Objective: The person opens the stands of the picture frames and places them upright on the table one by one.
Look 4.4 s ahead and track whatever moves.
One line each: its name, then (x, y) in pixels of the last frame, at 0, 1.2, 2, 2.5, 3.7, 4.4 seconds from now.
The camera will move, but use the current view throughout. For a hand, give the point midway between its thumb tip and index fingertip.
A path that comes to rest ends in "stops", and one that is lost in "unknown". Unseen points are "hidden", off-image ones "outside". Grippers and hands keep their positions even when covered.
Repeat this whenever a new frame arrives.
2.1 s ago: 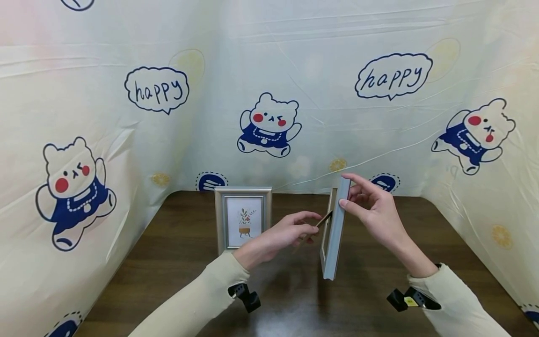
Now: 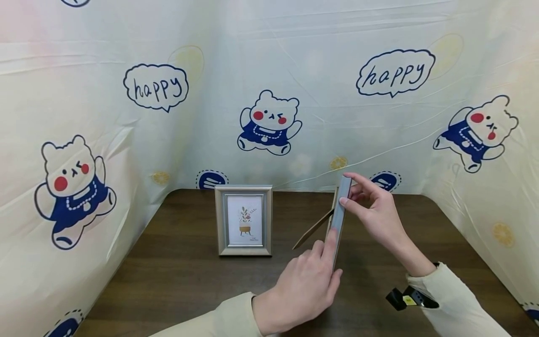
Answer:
picture frame with pink flower photo: (338, 225) (338, 225) (336, 221) (336, 219) (335, 216) (334, 214)
left hand: (331, 251) (332, 248) (331, 243) (327, 241) (321, 236) (317, 234)
right hand: (335, 187) (335, 188) (334, 185) (332, 185) (329, 181) (324, 183)

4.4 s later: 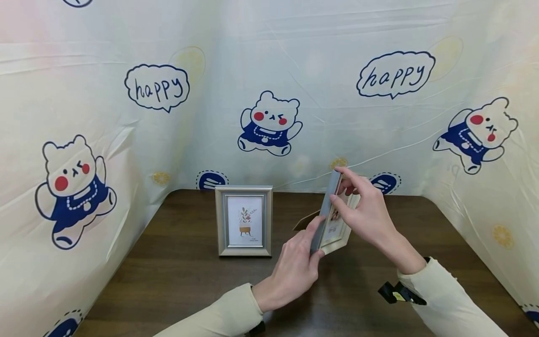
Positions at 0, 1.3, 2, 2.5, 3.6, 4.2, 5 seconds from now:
picture frame with pink flower photo: (334, 214) (336, 214) (336, 214) (335, 213) (336, 214) (337, 216) (339, 225)
left hand: (317, 235) (315, 236) (309, 234) (308, 233) (306, 233) (305, 233) (303, 229)
right hand: (325, 183) (330, 182) (350, 182) (357, 185) (358, 190) (360, 194) (359, 198)

